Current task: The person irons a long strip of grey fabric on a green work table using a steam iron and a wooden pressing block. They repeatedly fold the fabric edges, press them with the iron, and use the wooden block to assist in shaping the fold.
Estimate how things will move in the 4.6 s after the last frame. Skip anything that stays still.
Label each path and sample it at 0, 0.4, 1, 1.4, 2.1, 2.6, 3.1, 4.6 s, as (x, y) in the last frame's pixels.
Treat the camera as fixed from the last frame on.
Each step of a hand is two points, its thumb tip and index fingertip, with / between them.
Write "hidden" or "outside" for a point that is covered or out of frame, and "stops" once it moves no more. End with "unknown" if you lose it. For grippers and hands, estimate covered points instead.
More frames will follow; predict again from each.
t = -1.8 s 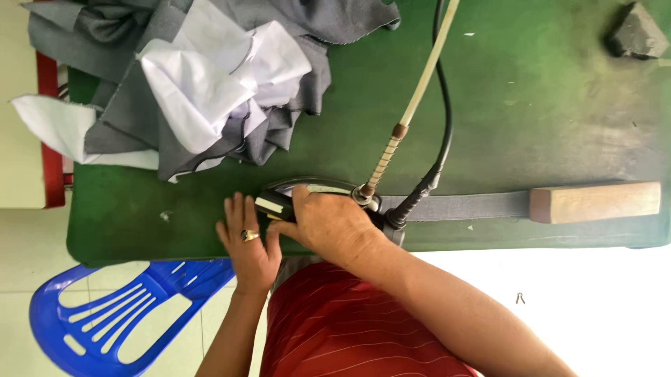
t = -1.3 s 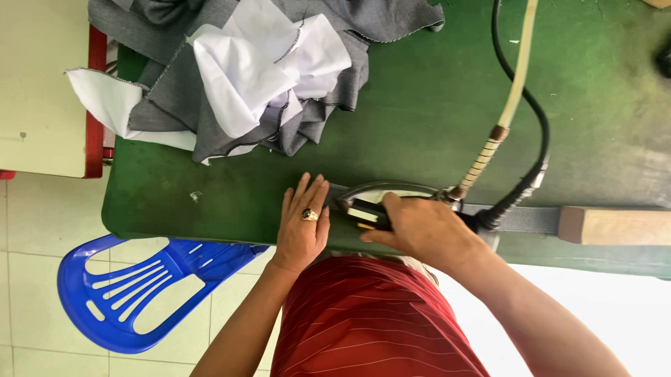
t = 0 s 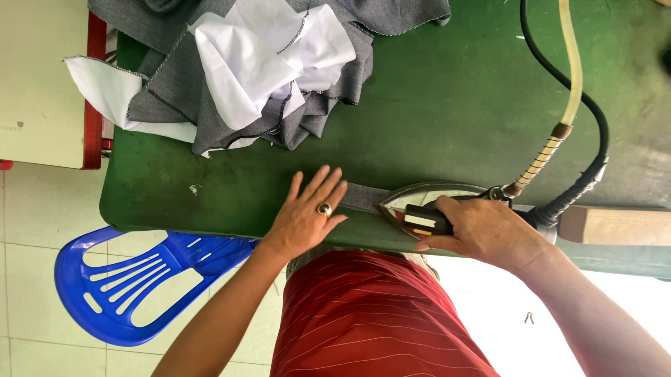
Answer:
steam iron: (461, 213) (472, 215) (497, 213) (477, 212) (459, 208) (436, 207) (420, 206) (368, 196)
left hand: (348, 220)/(349, 184) (360, 232)/(352, 188) (355, 218)/(354, 187) (338, 200)/(343, 197) (340, 204)/(339, 205) (331, 203)/(333, 204) (324, 205)/(326, 205) (445, 279)/(441, 272)
right hand: (424, 243)/(442, 221) (435, 257)/(460, 229) (468, 244)/(500, 223) (444, 240)/(470, 219) (420, 235)/(446, 211) (392, 240)/(416, 210) (375, 239)/(401, 208) (309, 228)/(344, 199)

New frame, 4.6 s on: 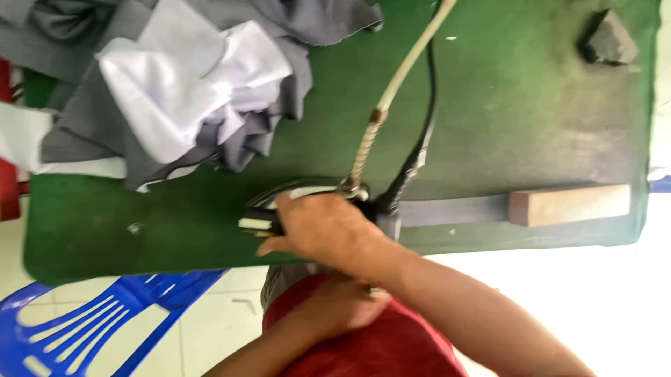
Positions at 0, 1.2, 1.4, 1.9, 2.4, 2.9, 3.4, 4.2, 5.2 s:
steam iron: (320, 213) (329, 213) (326, 214) (341, 229) (426, 233) (439, 239) (468, 250) (504, 226) (570, 238)
wooden pressing block: (570, 204) (356, 311) (234, 361) (258, 191) (278, 188) (305, 186) (339, 195) (355, 195) (449, 196)
left hand: (405, 285)/(401, 278) (350, 364)/(337, 318) (224, 371)/(241, 336) (253, 235)/(226, 183) (279, 223)/(304, 192) (300, 224)/(325, 195) (334, 228)/(360, 200) (346, 231)/(363, 199) (433, 226)/(452, 200)
right hand: (261, 255)/(296, 218) (274, 254)/(303, 220) (268, 248)/(298, 224) (277, 265)/(310, 240) (366, 271)/(399, 250) (378, 261)/(414, 254) (417, 275)/(446, 264) (452, 257)/(471, 242) (525, 256)/(540, 245)

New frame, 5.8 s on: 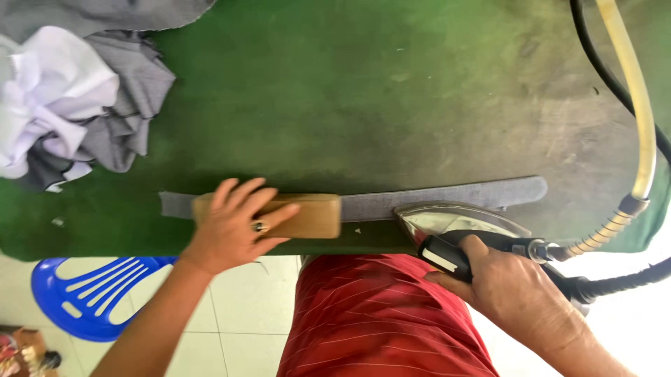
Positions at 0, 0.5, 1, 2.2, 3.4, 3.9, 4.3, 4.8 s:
steam iron: (491, 249) (467, 236) (397, 218) (492, 226) (560, 225) (481, 224) (487, 234) (552, 238)
wooden pressing block: (268, 216) (218, 212) (196, 214) (311, 208) (336, 208) (268, 206) (262, 201) (373, 204)
left hand: (285, 242)/(297, 205) (241, 234)/(245, 204) (221, 235)/(225, 205) (334, 232)/(344, 202) (352, 241)/(366, 203) (287, 233)/(288, 202) (279, 226)/(271, 189) (390, 231)/(408, 199)
right hand: (432, 279)/(472, 256) (406, 277)/(447, 247) (330, 271)/(355, 237) (450, 265)/(463, 243) (515, 234)/(553, 228) (457, 250)/(450, 244) (458, 260)/(460, 248) (525, 256)/(541, 244)

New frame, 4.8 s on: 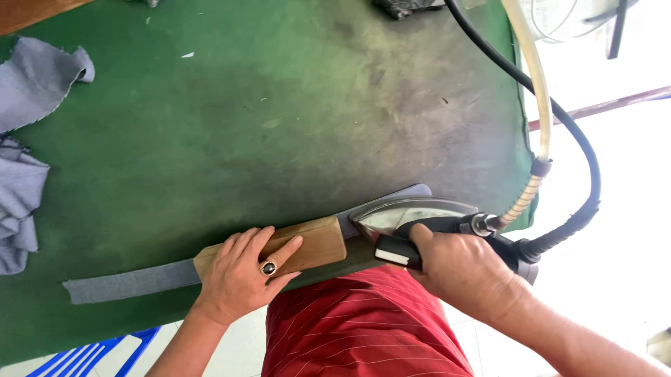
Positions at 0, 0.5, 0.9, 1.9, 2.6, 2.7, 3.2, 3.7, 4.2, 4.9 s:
steam iron: (446, 236) (481, 217) (482, 212) (484, 202) outside outside outside stops
wooden pressing block: (270, 251) (311, 235) (329, 230) (358, 221) (392, 202) (391, 200) (380, 210) (363, 218) (285, 246) (113, 297)
left hand: (297, 271)/(300, 240) (337, 254)/(341, 222) (350, 250)/(357, 216) (383, 241)/(393, 203) (419, 220)/(432, 177) (417, 220)/(431, 178) (427, 242)/(408, 187) (234, 263)/(197, 244) (216, 270)/(176, 252) (105, 327)/(59, 330)
right hand: (415, 264)/(427, 249) (464, 234)/(478, 221) (465, 230)/(480, 213) (496, 172)/(504, 198) outside outside (416, 152)/(412, 143) (372, 241)/(351, 225) (288, 270)/(267, 258) (116, 317)/(75, 313)

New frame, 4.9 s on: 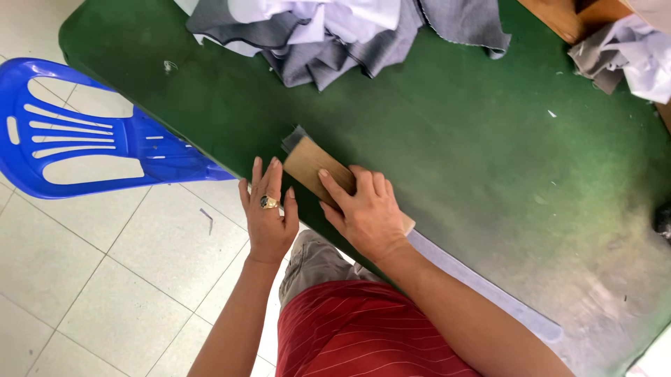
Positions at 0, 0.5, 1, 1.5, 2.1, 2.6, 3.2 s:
wooden pressing block: (346, 188) (378, 199) (312, 149) (501, 296) (618, 278) stops
long grey fabric strip: (421, 243) (421, 243) (421, 243) (421, 243) (421, 243) (474, 283) (467, 258)
left hand: (291, 191)/(279, 162) (297, 166)/(288, 133) (264, 179)/(243, 146) (425, 278)/(442, 237) (460, 277)/(470, 261) (528, 358)/(572, 336) (490, 225)/(464, 197)
right hand: (326, 201)/(322, 173) (361, 217)/(363, 188) (295, 167)/(293, 135) (484, 308)/(482, 291) (583, 322)/(586, 317) outside outside

